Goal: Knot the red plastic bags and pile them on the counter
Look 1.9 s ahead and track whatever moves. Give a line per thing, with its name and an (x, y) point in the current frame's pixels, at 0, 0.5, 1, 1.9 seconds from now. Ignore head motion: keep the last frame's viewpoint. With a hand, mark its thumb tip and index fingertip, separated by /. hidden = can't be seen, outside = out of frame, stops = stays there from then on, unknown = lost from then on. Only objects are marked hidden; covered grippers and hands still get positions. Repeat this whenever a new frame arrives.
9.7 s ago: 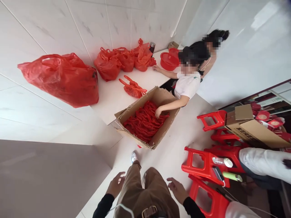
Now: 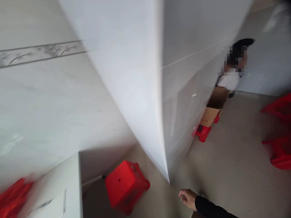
bunch of red plastic bags: hidden (201, 99) (201, 99) (194, 105)
right hand: (179, 202)/(178, 202) (241, 150)/(237, 150) (234, 109)/(232, 113) (202, 97)/(202, 96)

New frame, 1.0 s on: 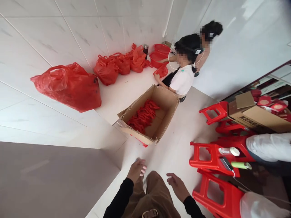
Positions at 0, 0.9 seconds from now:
left hand: (145, 163)/(146, 164) (140, 127)/(136, 129)
right hand: (169, 179)/(167, 179) (150, 110)/(151, 107)

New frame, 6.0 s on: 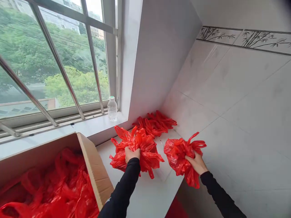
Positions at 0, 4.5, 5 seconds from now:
bunch of red plastic bags: (136, 151) (142, 144) (142, 144)
bunch of red plastic bags: (183, 156) (156, 130) (156, 130)
right hand: (186, 154)/(185, 151) (169, 150)/(169, 150) (166, 149)/(166, 148)

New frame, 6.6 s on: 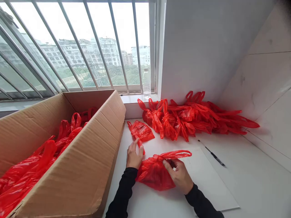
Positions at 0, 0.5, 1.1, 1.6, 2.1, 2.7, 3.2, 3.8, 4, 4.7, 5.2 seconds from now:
knotted red plastic bag: (157, 173) (163, 170) (157, 173) (160, 176) (164, 172) (167, 165) (165, 169) (164, 174) (163, 175) (166, 169) (166, 160)
left hand: (141, 146)/(140, 140) (158, 156)/(159, 154) (145, 159)/(147, 161) (150, 178)/(146, 165) (144, 177)/(143, 174) (145, 155)/(148, 152) (156, 162)/(155, 156) (158, 165)/(158, 162) (157, 164)/(156, 160) (160, 165)/(159, 158) (164, 168)/(161, 158)
right hand: (164, 159)/(161, 162) (168, 157)/(165, 159) (165, 161)/(164, 166) (169, 159)/(167, 163) (175, 154)/(172, 159) (173, 154)/(169, 156) (167, 161)/(164, 159) (166, 162)/(162, 160) (165, 163)/(161, 162) (170, 158)/(168, 155) (170, 157)/(166, 157)

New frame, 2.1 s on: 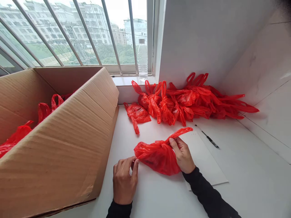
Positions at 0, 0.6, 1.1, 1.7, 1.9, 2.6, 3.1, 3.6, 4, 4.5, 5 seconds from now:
knotted red plastic bag: (159, 156) (162, 150) (160, 154) (158, 159) (157, 159) (160, 153) (161, 145) (160, 146) (154, 143) (158, 139) (155, 140)
left hand: (138, 162)/(137, 159) (139, 141)/(143, 138) (151, 148)/(150, 142) (153, 150)/(153, 147) (152, 150)/(151, 145) (156, 150)/(155, 143) (160, 153)/(156, 143) (157, 152)/(156, 144) (155, 151)/(149, 142) (160, 154)/(154, 143) (154, 149)/(148, 140)
right hand: (171, 139)/(168, 144) (169, 139)/(165, 141) (163, 146)/(160, 144) (162, 147)/(157, 146) (160, 148)/(156, 147) (166, 143)/(163, 140) (166, 143)/(162, 142) (164, 144)/(162, 144) (163, 146)/(160, 139) (166, 143)/(163, 137) (163, 147)/(161, 137)

